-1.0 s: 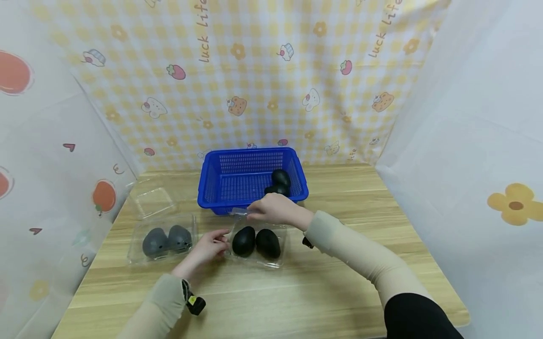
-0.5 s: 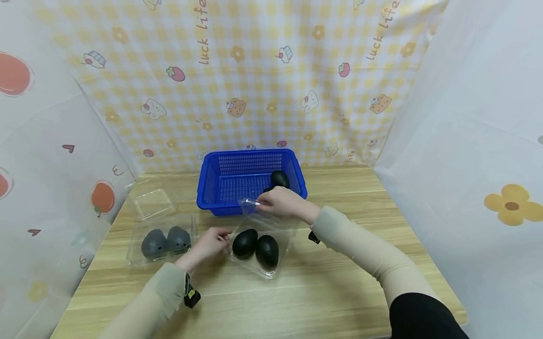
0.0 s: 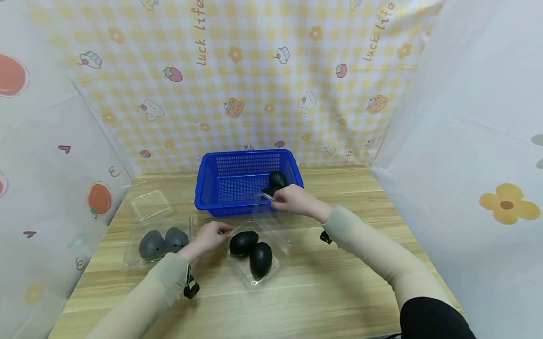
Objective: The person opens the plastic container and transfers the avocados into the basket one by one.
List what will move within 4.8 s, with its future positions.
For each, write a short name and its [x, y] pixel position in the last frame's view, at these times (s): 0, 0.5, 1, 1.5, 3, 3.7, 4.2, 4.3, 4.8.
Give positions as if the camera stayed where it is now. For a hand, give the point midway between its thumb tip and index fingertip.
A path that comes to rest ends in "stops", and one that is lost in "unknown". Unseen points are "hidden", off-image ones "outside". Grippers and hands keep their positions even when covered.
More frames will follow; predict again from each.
left hand: [226, 234] [229, 228] [233, 221] [233, 219] [219, 234] stops
right hand: [271, 207] [292, 215] [302, 226] [302, 234] [294, 241] [299, 238] [299, 236] [297, 233] [282, 229]

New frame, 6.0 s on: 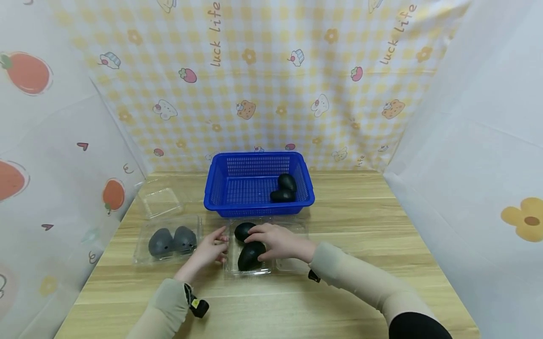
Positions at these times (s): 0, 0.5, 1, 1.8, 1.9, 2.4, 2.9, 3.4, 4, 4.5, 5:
dark green avocado: [251, 256] [251, 257] [251, 256] [250, 258] [250, 258] [250, 257] [250, 255] [250, 253] [251, 249] [254, 239] [256, 231]
right hand: [248, 252] [244, 256] [242, 259] [242, 263] [242, 262] [243, 261] [243, 260] [243, 256] [244, 252] [247, 241] [249, 234]

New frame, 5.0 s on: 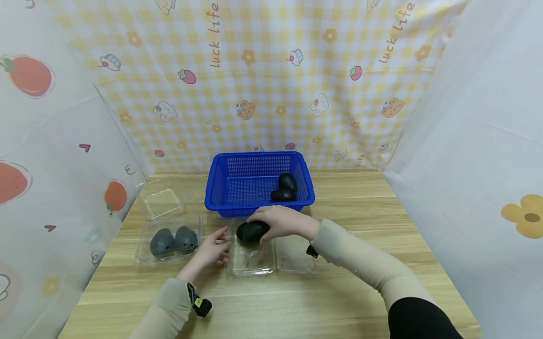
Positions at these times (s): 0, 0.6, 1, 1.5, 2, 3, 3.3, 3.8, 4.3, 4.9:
dark green avocado: [256, 231] [259, 217] [259, 205] [260, 190] [263, 181] [262, 187] [262, 189] [261, 192] [261, 195] [262, 196]
right hand: [250, 233] [253, 219] [252, 208] [254, 192] [256, 183] [255, 187] [255, 189] [254, 193] stops

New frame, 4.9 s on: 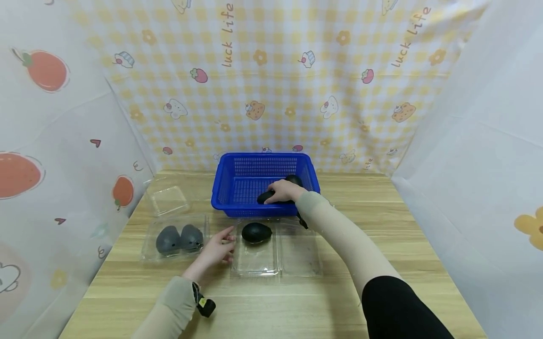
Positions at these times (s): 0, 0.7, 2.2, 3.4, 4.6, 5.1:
right hand: [262, 198] [262, 201] [264, 201] [266, 191] [245, 235] [245, 237]

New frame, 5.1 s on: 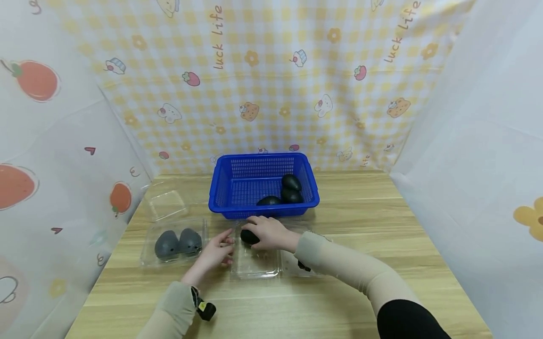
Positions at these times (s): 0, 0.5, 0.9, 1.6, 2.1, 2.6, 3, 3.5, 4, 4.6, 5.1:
dark green avocado: [253, 235] [253, 236] [253, 237] [251, 242] [252, 243] [252, 240] [254, 235] [257, 232] [258, 230] [258, 227] [259, 222]
right hand: [243, 239] [243, 240] [242, 243] [242, 247] [242, 246] [241, 244] [244, 238] [246, 236] [248, 234] [247, 232] [248, 226]

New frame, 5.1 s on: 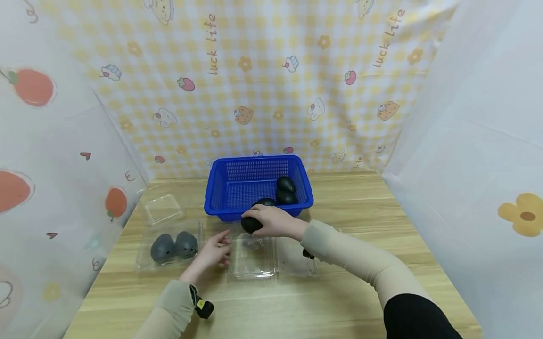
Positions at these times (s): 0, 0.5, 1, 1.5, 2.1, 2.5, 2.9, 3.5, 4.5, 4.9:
dark green avocado: [254, 223] [256, 213] [259, 200] [261, 191] [264, 181] [264, 178] [263, 177] [262, 176] [262, 179] [262, 182]
right hand: [243, 227] [245, 216] [248, 203] [252, 192] [254, 183] [254, 179] [254, 179] [253, 177] [254, 181] [254, 183]

